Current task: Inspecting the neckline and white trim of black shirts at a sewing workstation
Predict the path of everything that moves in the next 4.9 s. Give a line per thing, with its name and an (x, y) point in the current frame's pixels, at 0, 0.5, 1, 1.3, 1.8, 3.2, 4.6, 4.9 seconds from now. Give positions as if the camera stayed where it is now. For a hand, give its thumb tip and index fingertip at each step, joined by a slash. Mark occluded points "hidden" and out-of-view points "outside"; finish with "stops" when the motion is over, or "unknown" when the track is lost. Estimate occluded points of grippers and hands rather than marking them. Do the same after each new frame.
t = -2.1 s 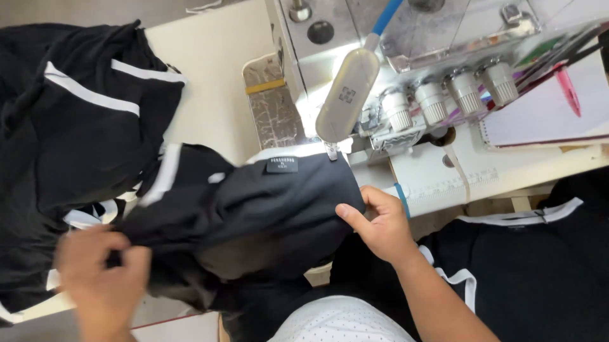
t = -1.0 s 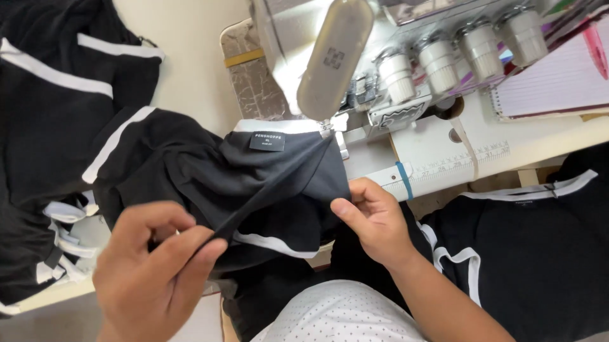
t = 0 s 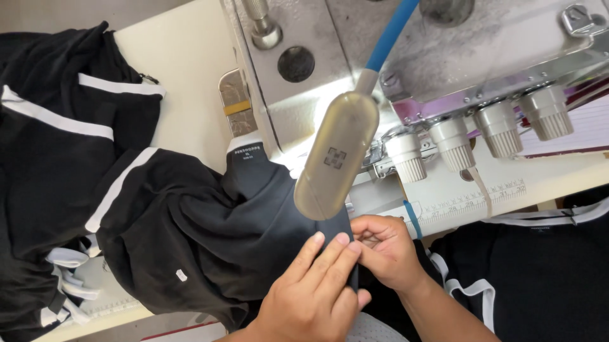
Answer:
black shirt with white trim: (214, 233) (227, 224) (220, 229) (220, 223) (224, 241) (213, 220) (174, 206) (162, 211)
left hand: (371, 298)/(338, 300) (214, 294)/(218, 272) (348, 322)/(311, 289) (298, 303)/(306, 290) outside (354, 286)/(359, 268) (282, 197)/(302, 185) (276, 162)/(288, 149)
right hand: (344, 242)/(342, 240) (342, 237)/(335, 234) (321, 288)/(325, 265) (319, 293)/(337, 283) (347, 293)/(350, 296) (362, 271)/(358, 266) (339, 199)/(366, 197) (356, 218)/(371, 219)

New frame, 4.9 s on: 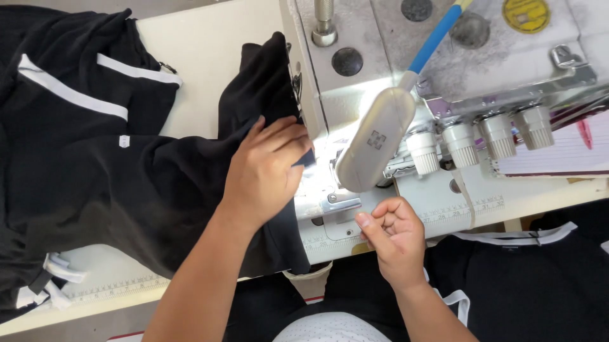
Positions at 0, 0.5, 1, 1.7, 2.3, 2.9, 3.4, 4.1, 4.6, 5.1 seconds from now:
black shirt with white trim: (186, 190) (165, 215) (220, 253) (215, 329) (235, 300) outside outside hidden hidden hidden
left hand: (296, 156)/(309, 145) (257, 170)/(262, 177) outside (266, 286)/(250, 279) outside outside outside outside (454, 266)/(453, 247) (324, 294)/(322, 282)
right hand: (362, 216)/(375, 218) (345, 249)/(350, 251) (311, 245)/(287, 239) outside/(299, 289) (349, 250)/(342, 260) outside outside unknown

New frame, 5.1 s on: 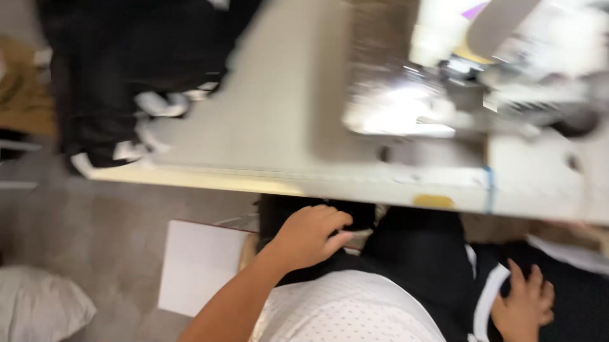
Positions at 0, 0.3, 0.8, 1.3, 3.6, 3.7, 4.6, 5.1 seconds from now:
black shirt with white trim: (133, 52) (133, 52) (67, 17) outside hidden (345, 264) (302, 243) (118, 266)
left hand: (345, 229)/(345, 220) (203, 100)/(194, 93) (190, 65)/(180, 58) outside/(38, 15) unknown
right hand: (490, 286)/(513, 261) (467, 243)/(475, 242) (454, 256)/(454, 256) (453, 253)/(452, 256) outside outside outside outside/(550, 294)

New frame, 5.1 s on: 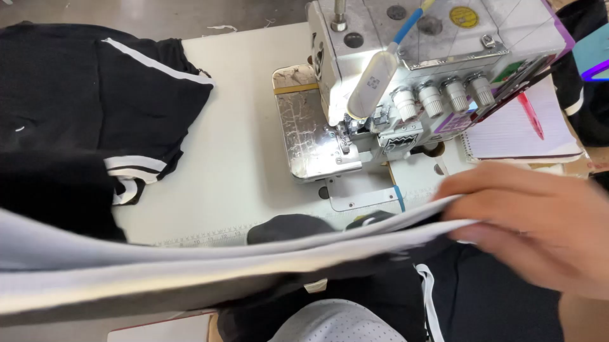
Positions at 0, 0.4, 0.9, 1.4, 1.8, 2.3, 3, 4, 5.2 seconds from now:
black shirt with white trim: (219, 271) (218, 207) (231, 164) (235, 168) (239, 169) (241, 164) (233, 175) (234, 180) (237, 173)
right hand: (465, 235)/(446, 217) (383, 205)/(367, 198) (367, 198)/(371, 198) (368, 206)/(367, 206) (368, 202)/(373, 207) (366, 197)/(368, 205) (366, 209)/(368, 215) (366, 209)/(368, 213) (359, 167)/(392, 154)

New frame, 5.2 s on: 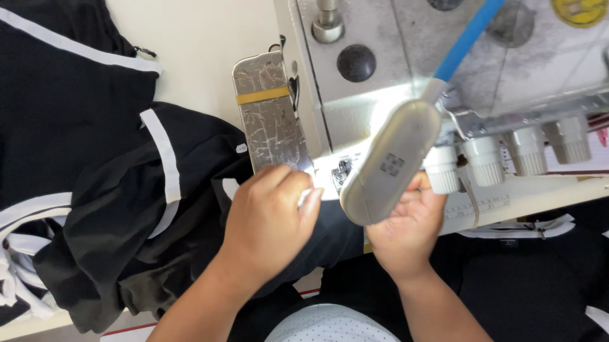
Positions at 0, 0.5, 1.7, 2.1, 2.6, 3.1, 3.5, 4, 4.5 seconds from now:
black shirt with white trim: (186, 233) (181, 253) (224, 245) (229, 258) (213, 244) (236, 257) (231, 258) (227, 234) (226, 231)
left hand: (316, 190)/(304, 195) (308, 179)/(299, 186) (217, 285)/(192, 255) (134, 252)/(104, 232) (284, 309)/(291, 302) (253, 338)/(232, 327) outside (384, 331)/(344, 321) (342, 310)/(330, 310)
right hand: (357, 201)/(403, 186) (369, 180)/(396, 189) (361, 225)/(374, 207) (337, 270)/(343, 267) (346, 280)/(341, 261) (340, 273)/(347, 274) (347, 299)/(348, 302) (344, 259)/(349, 266) (346, 243)/(341, 239)

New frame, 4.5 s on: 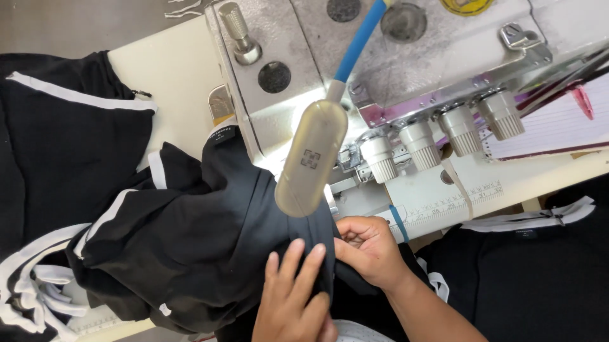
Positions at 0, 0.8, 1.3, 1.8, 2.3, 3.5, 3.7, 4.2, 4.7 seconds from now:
black shirt with white trim: (209, 242) (226, 243) (231, 252) (227, 256) (226, 251) (217, 229) (207, 222) (197, 215) (180, 227)
left hand: (325, 309)/(317, 311) (340, 320)/(352, 305) outside/(353, 334) outside/(354, 338) outside (323, 310)/(327, 303) (306, 268)/(313, 255) (275, 221)/(296, 210) (258, 154)/(269, 152)
right hand: (325, 244)/(323, 241) (344, 297)/(345, 295) (358, 325)/(350, 314) (367, 337)/(358, 328) (366, 329)/(361, 326) (359, 307)/(352, 288) (345, 265)/(340, 248) (332, 217)/(354, 207) (287, 281)/(300, 266)

